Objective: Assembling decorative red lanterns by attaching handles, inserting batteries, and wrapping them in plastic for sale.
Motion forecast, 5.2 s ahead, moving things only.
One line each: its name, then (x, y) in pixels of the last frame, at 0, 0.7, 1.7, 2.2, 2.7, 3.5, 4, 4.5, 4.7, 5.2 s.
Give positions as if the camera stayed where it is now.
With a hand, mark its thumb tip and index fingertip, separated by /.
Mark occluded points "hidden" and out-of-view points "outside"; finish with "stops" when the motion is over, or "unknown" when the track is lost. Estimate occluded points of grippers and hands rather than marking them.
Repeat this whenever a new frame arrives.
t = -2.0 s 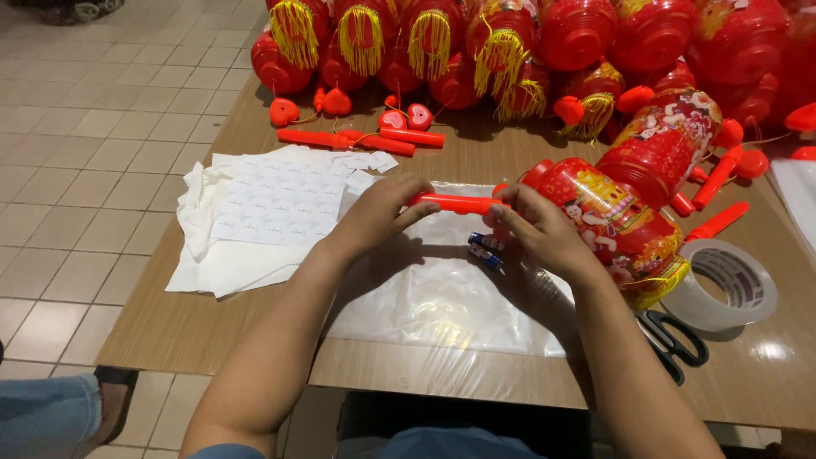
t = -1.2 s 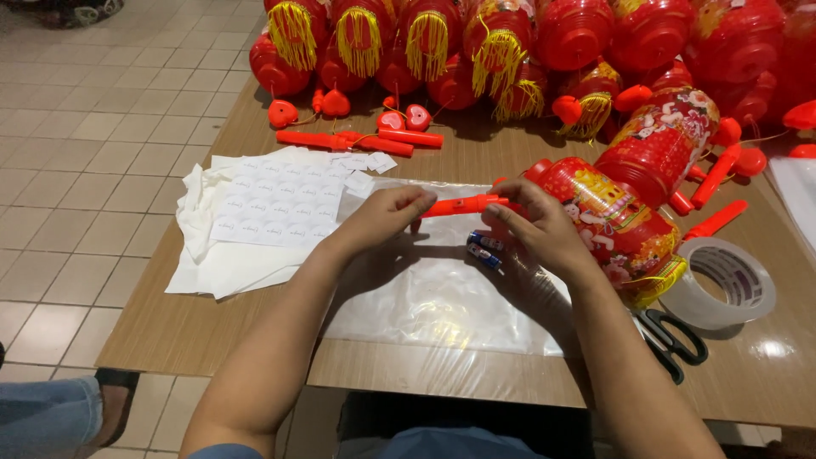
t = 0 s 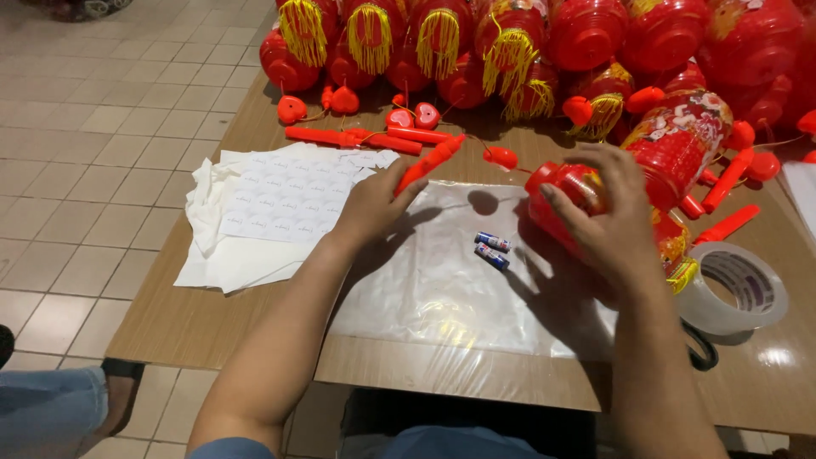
red lantern with yellow tassel: (589, 208) (610, 211) (477, 205) (455, 244) stops
red plastic lantern handle: (428, 163) (432, 159) (394, 166) (399, 219) stops
clear tape roll: (732, 288) (732, 288) (732, 288) (732, 288) (715, 282) (773, 281) stops
black-handled scissors: (696, 344) (696, 344) (696, 344) (696, 344) (696, 344) (642, 313) (649, 323) (709, 345) (707, 316) (709, 318)
pair of blue batteries: (492, 250) (492, 250) (492, 250) (492, 250) (492, 250) (492, 250) (492, 250) (492, 250) (492, 250) (510, 270)
left hand: (428, 183)/(416, 174) (430, 173)/(426, 184) (419, 183)/(413, 174) (419, 228)/(410, 222) (413, 226)/(401, 217) (415, 226)/(401, 220) (415, 226)/(400, 221) (417, 227)/(402, 220) (417, 227)/(403, 219) (423, 235)/(407, 222)
right hand: (543, 197)/(567, 168) (584, 232)/(638, 165) (487, 170)/(501, 176) (490, 217)/(501, 214) (680, 301)/(690, 292) (622, 311)/(633, 293) (668, 333)/(674, 319) (722, 357)/(743, 375) (712, 325)/(730, 345) (502, 281)/(502, 248)

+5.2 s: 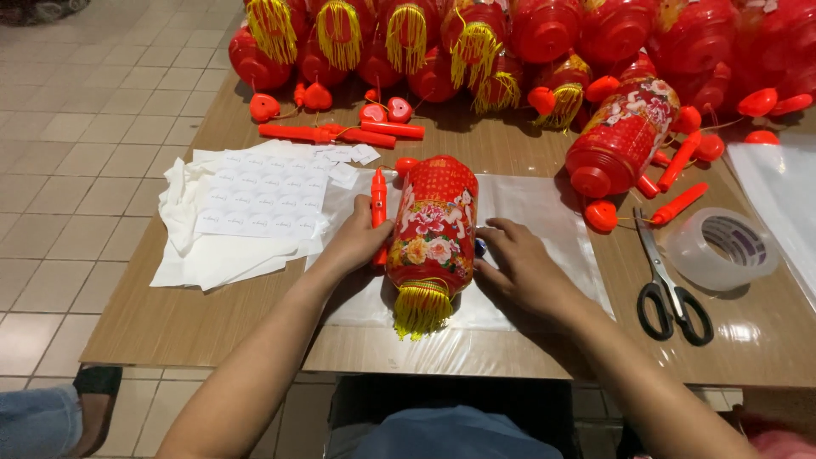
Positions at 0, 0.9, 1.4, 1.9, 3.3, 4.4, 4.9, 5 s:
red lantern with yellow tassel: (433, 226) (433, 226) (476, 235) (517, 226) (553, 213) stops
red plastic lantern handle: (379, 210) (380, 211) (425, 231) (426, 223) (421, 245) (459, 208) (469, 216) (465, 217)
pair of blue batteries: (481, 247) (498, 141) stops
white wiping tissue: (180, 204) (180, 204) (180, 204) (180, 204) (102, 74) (364, 141) (437, 194) (445, 195)
left hand: (398, 222)/(383, 212) (395, 223)/(379, 213) (439, 252)/(430, 232) (423, 243)/(411, 235) (245, 162)/(233, 158) (332, 104)/(316, 126) (425, 201)/(430, 180) (429, 187)/(442, 189)
right hand: (476, 263)/(475, 231) (498, 142)/(503, 129) (474, 273)/(517, 205) (546, 257)/(568, 229) (428, 255)/(414, 236) (452, 230)/(440, 212) (453, 233)/(454, 228) (450, 233)/(452, 228)

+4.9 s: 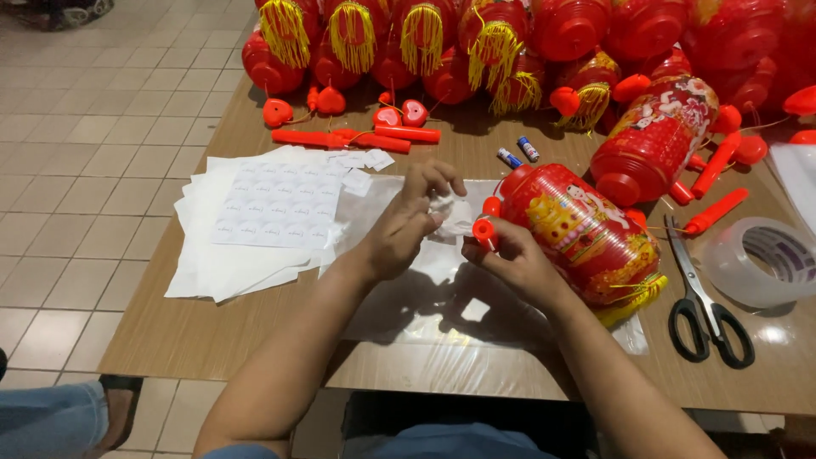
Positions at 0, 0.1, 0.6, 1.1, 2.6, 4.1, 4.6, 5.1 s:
red lantern with yellow tassel: (580, 235) (580, 235) (597, 229) (603, 230) (610, 235) (611, 249) (616, 239) (618, 240)
red plastic lantern handle: (485, 232) (481, 233) (488, 225) (482, 224) (496, 215) (484, 235) (475, 217) (469, 215)
white wiping tissue: (450, 214) (459, 216) (469, 207) (431, 197) (474, 183) (461, 173) (429, 163) (422, 177)
left hand: (438, 219)/(443, 197) (442, 205)/(456, 207) (454, 224)/(471, 223) (430, 199)/(431, 185) (476, 214)/(482, 208) (473, 207)/(476, 193) (438, 186)/(444, 180) (431, 193)/(432, 189)
right hand: (468, 250)/(468, 244) (464, 250)/(466, 245) (477, 241)/(479, 239) (467, 240)/(474, 228) (495, 220)/(481, 228) (518, 199)/(472, 191) (474, 232)/(488, 203) (480, 234)/(492, 205)

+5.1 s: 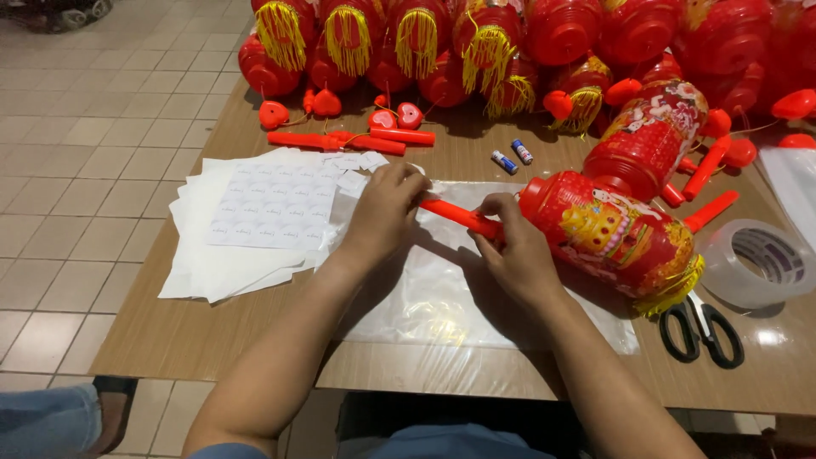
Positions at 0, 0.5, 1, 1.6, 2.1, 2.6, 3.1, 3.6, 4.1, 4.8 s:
red lantern with yellow tassel: (608, 241) (600, 226) (574, 235) (564, 237) (573, 219) (576, 218) (583, 219) (592, 218) (585, 225) (583, 223)
red plastic lantern handle: (462, 217) (445, 171) (482, 248) (470, 219) (512, 300) (474, 299) (498, 316) (464, 315) stops
white wiping tissue: (416, 179) (409, 163) (467, 219) (419, 177) (411, 181) (452, 237) (469, 244) (445, 219) hidden hidden
left hand: (425, 195)/(425, 190) (406, 174)/(409, 163) (464, 232)/(465, 215) (422, 175)/(421, 177) (421, 182)/(421, 190) (459, 226)/(460, 231) (480, 252)/(482, 244) (445, 214)/(445, 210) (485, 241)/(507, 212) (473, 226)/(475, 206)
right hand: (473, 235)/(485, 207) (477, 214)/(493, 213) (478, 221)/(470, 196) (469, 222)/(458, 195) (461, 259)/(485, 262) (475, 219)/(469, 228) (487, 197)/(456, 207) (508, 202)/(482, 195) (513, 193)/(455, 202) (499, 199)/(462, 202)

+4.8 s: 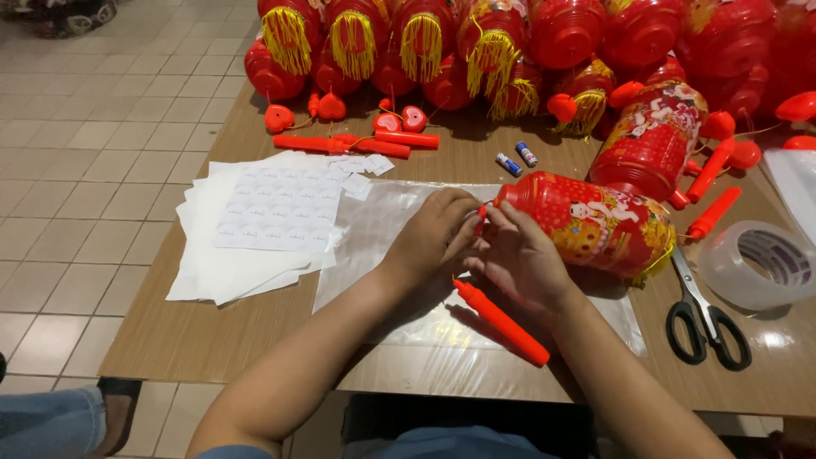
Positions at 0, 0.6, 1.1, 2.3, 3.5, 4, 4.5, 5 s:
red lantern with yellow tassel: (590, 226) (598, 230) (600, 230) (588, 227) (525, 223) (443, 179) (450, 153) (446, 155)
red plastic lantern handle: (502, 323) (502, 323) (502, 323) (502, 323) (502, 323) (512, 383) (538, 344) (538, 344)
white wiping tissue: hidden (485, 225) (465, 201) (462, 233) (414, 202) (389, 173) (470, 237) (479, 251)
left hand: (480, 228)/(482, 208) (484, 231)/(497, 192) (493, 248)/(511, 222) (453, 220)/(475, 196) (427, 181)/(420, 196) (382, 154)/(388, 171) (468, 218)/(457, 214) (475, 239)/(474, 222)
right hand: (507, 202)/(469, 204) (521, 190)/(463, 202) (524, 194)/(470, 204) (499, 212)/(469, 214) (444, 314)/(427, 300) (471, 267)/(468, 255) (471, 251)/(468, 227) (470, 251)/(469, 229)

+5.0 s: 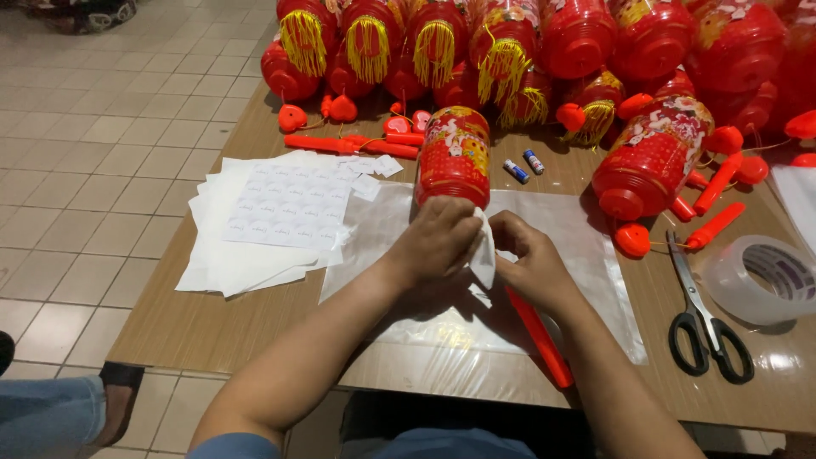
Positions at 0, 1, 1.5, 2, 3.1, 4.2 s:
red lantern with yellow tassel: (454, 157) (460, 156) (452, 168) (482, 150) (466, 165) (481, 217)
white wiping tissue: (483, 252) (483, 264) (402, 176) (423, 183) (463, 217) (421, 188)
left hand: (480, 240)/(480, 224) (486, 241)/(479, 233) (388, 155)/(390, 167) (410, 175)/(415, 169) (470, 228)/(441, 203) (435, 184)/(431, 216)
right hand: (475, 252)/(474, 230) (473, 256)/(479, 232) (496, 276)/(495, 254) (476, 173)/(504, 136) (464, 198)/(489, 200) (491, 181)/(529, 175)

